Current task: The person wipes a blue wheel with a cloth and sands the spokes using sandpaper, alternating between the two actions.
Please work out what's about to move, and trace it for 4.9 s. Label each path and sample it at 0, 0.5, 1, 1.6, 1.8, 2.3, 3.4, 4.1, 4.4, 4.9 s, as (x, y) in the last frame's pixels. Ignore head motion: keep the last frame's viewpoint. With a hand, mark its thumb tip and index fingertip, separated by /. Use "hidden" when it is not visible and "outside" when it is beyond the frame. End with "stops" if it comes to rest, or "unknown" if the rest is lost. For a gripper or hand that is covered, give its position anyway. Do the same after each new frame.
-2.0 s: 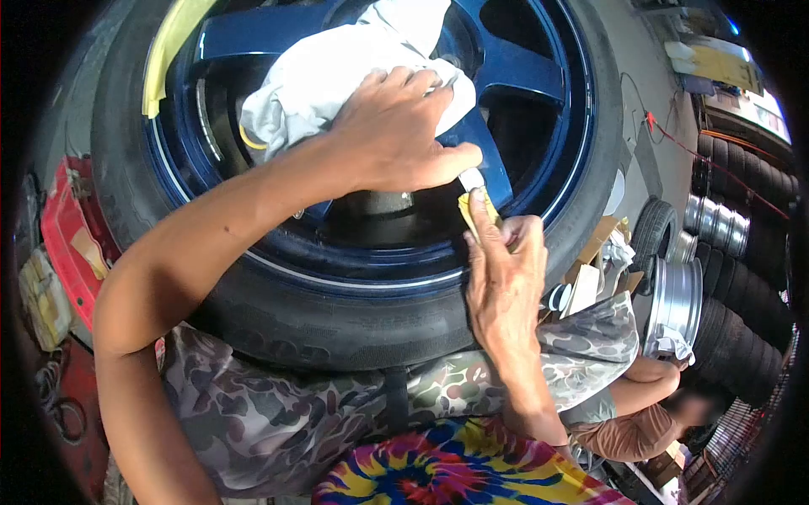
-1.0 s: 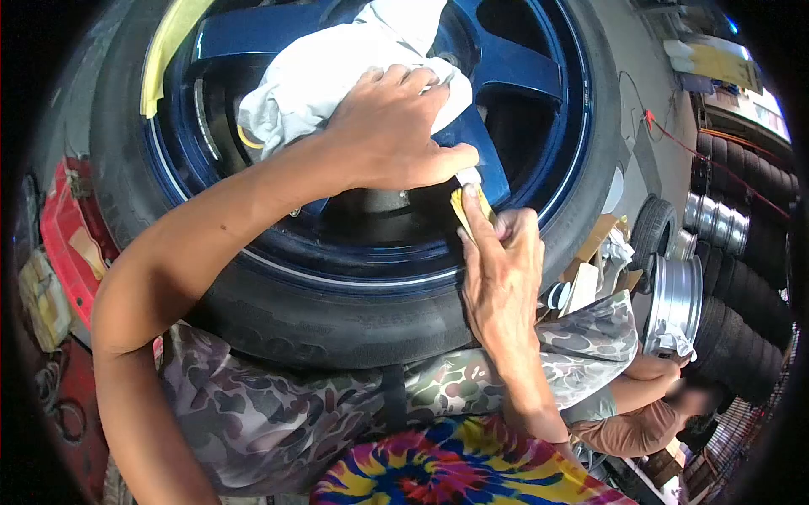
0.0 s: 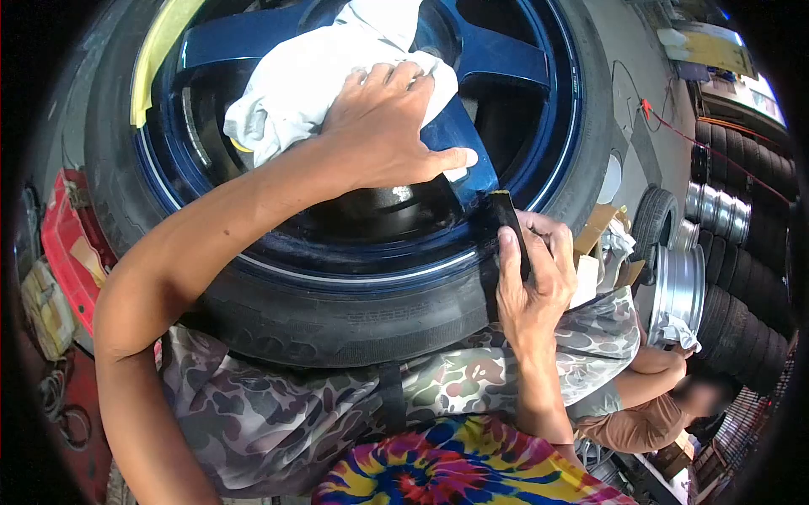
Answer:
folded yellow and black sandpaper: (507, 221) (486, 213) (530, 207) (498, 209) (483, 205) (449, 177) (476, 192) (452, 177) (442, 172) (448, 188)
left hand: (457, 167)/(423, 76) (453, 167)/(424, 74) (451, 201)/(471, 129) (445, 211)/(464, 151) (447, 231)/(464, 169) (421, 201)/(450, 128) (427, 222)/(449, 168) (404, 175)/(431, 134) (398, 180)/(434, 130) (400, 176)/(442, 124)
right hand: (502, 233)/(510, 211) (483, 227)/(487, 195) (524, 209)/(534, 182) (491, 218)/(497, 184) (483, 225)/(487, 190) (463, 219)/(466, 173) (483, 230)/(481, 176) (464, 218)/(463, 161) (457, 214)/(454, 156) (463, 217)/(458, 168)

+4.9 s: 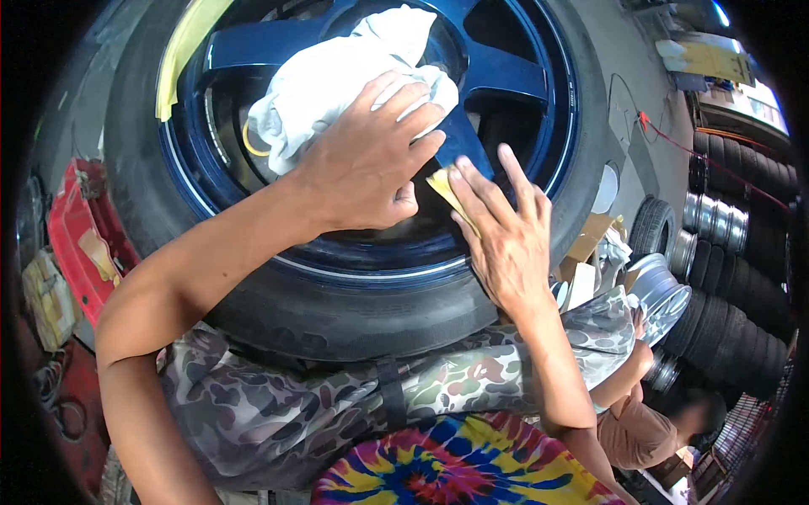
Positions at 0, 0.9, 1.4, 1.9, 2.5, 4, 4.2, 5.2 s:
folded yellow and black sandpaper: (446, 189) (449, 192) (452, 195) (436, 170) (443, 177) (449, 192) (433, 167) (442, 176)
right hand: (461, 216)/(456, 171) (467, 214)/(457, 172) (471, 223)/(463, 183) (455, 205)/(449, 165) (461, 213)/(457, 171) (468, 224)/(465, 188) (456, 209)/(452, 170) (464, 209)/(456, 171)

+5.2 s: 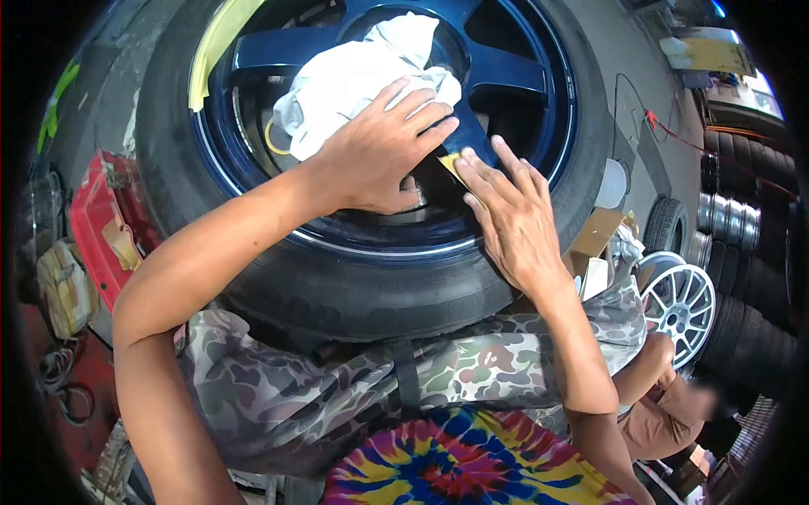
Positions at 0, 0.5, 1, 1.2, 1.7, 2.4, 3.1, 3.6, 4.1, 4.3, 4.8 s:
folded yellow and black sandpaper: (453, 165) (459, 175) (527, 176) (555, 163) (547, 154) (655, 190) (595, 183) (598, 184) (599, 187) (605, 187) (614, 183)
left hand: (407, 174)/(454, 120) (406, 178)/(454, 121) (429, 192)/(459, 127) (452, 221)/(473, 150) (453, 210)/(476, 158) (427, 189)/(450, 134) (420, 153)/(413, 81) (463, 162)/(417, 77) (459, 165)/(414, 83) (455, 158)/(410, 86) (423, 115)/(419, 99)
right hand: (474, 196)/(465, 161) (483, 203)/(469, 166) (542, 200)/(532, 167) (562, 182)/(554, 149) (553, 179)/(551, 144) (651, 199)/(653, 196) (589, 182)/(594, 187) (592, 181)/(597, 182) (595, 183)/(600, 184) (599, 183)/(605, 184) (610, 183)/(616, 181)

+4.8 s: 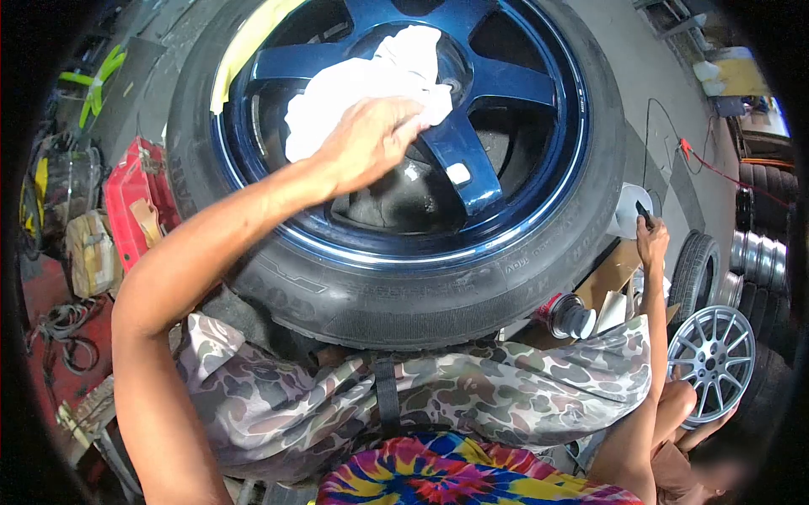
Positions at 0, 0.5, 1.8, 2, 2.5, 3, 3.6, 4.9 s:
white cloth: (369, 91) (380, 108) (381, 90) (381, 90) (382, 93) (382, 90) (387, 89) (392, 87)
folded yellow and black sandpaper: (643, 215) (682, 189) (470, 194) (475, 204) (462, 207) (445, 208) (448, 204) (436, 182)
left hand: (422, 128)/(423, 113) (448, 198)/(433, 144) (436, 152)/(419, 95) (436, 164)/(419, 102) (430, 172)/(425, 100) (423, 141)/(421, 103) (429, 133)/(427, 103) (428, 133)/(437, 110)
right hand: (639, 214)/(646, 212) (683, 190)/(688, 205) (469, 230)/(462, 185) (467, 236)/(458, 189) (467, 238)/(452, 190) (461, 235)/(447, 185) (462, 228)/(450, 179) (459, 214)/(441, 171)

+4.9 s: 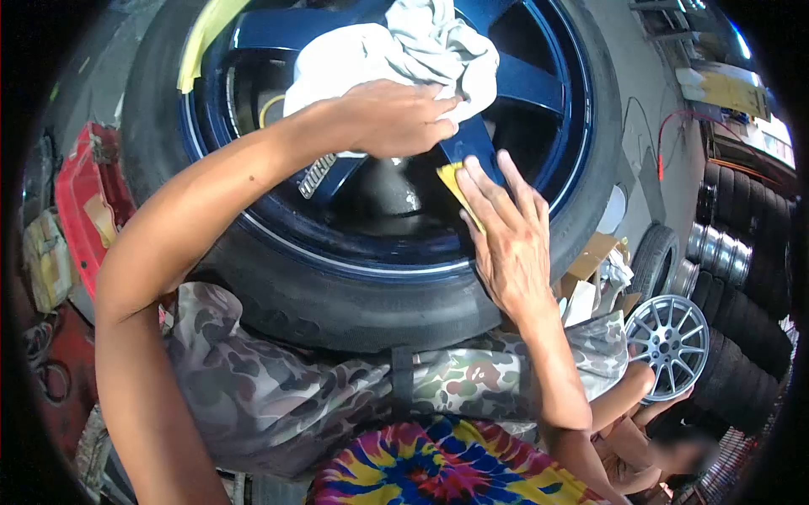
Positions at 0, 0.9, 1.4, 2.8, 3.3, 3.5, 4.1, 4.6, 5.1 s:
folded yellow and black sandpaper: (455, 184) (460, 199) (453, 196) (486, 182) (486, 175) (485, 173) (478, 184) stops
right hand: (474, 219)/(463, 176) (471, 219)/(461, 178) (473, 217)/(459, 177) (491, 219)/(482, 168) (488, 216)/(481, 166) (488, 213)/(480, 162) (483, 225)/(471, 175) stops

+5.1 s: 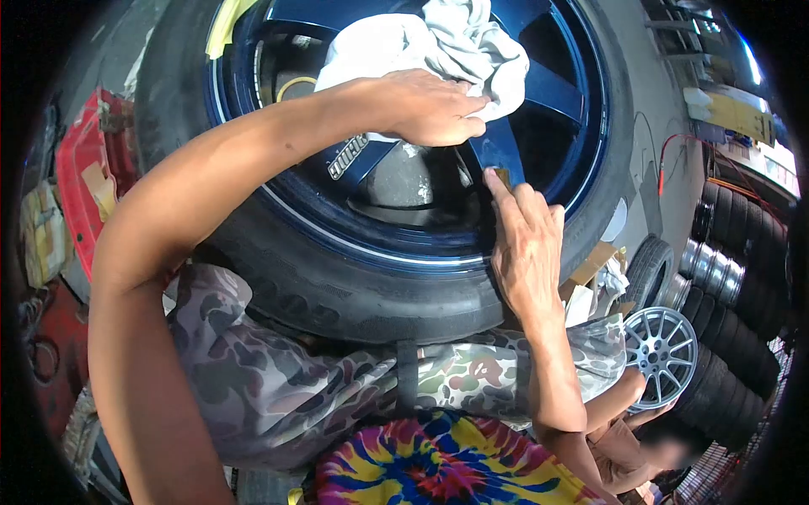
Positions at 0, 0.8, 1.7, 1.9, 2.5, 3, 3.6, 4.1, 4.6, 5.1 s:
white cloth: (423, 58) (427, 59) (446, 93) (434, 69) (429, 75) (429, 75) (429, 75) (440, 71) (435, 68) (422, 64)
folded yellow and black sandpaper: (501, 179) (511, 177) (568, 192) (563, 198) (555, 191) (559, 199) (549, 200) (598, 193) (636, 158) (635, 208)
left hand: (472, 124)/(476, 96) (473, 125)/(476, 96) (479, 230)/(517, 202) (473, 189)/(514, 153) (487, 273)/(507, 220) (475, 194)/(489, 141) (470, 208)/(488, 163) (421, 110)/(442, 65) (475, 209)/(444, 78) (463, 153)/(422, 79)
right hand: (504, 219)/(495, 168) (498, 199)/(506, 163) (555, 203)/(558, 181) (557, 204)/(557, 190) (565, 200)/(563, 188) (550, 203)/(547, 200) (545, 204)/(548, 195) (601, 197)/(591, 189) (638, 161)/(623, 158) (635, 210)/(630, 204)

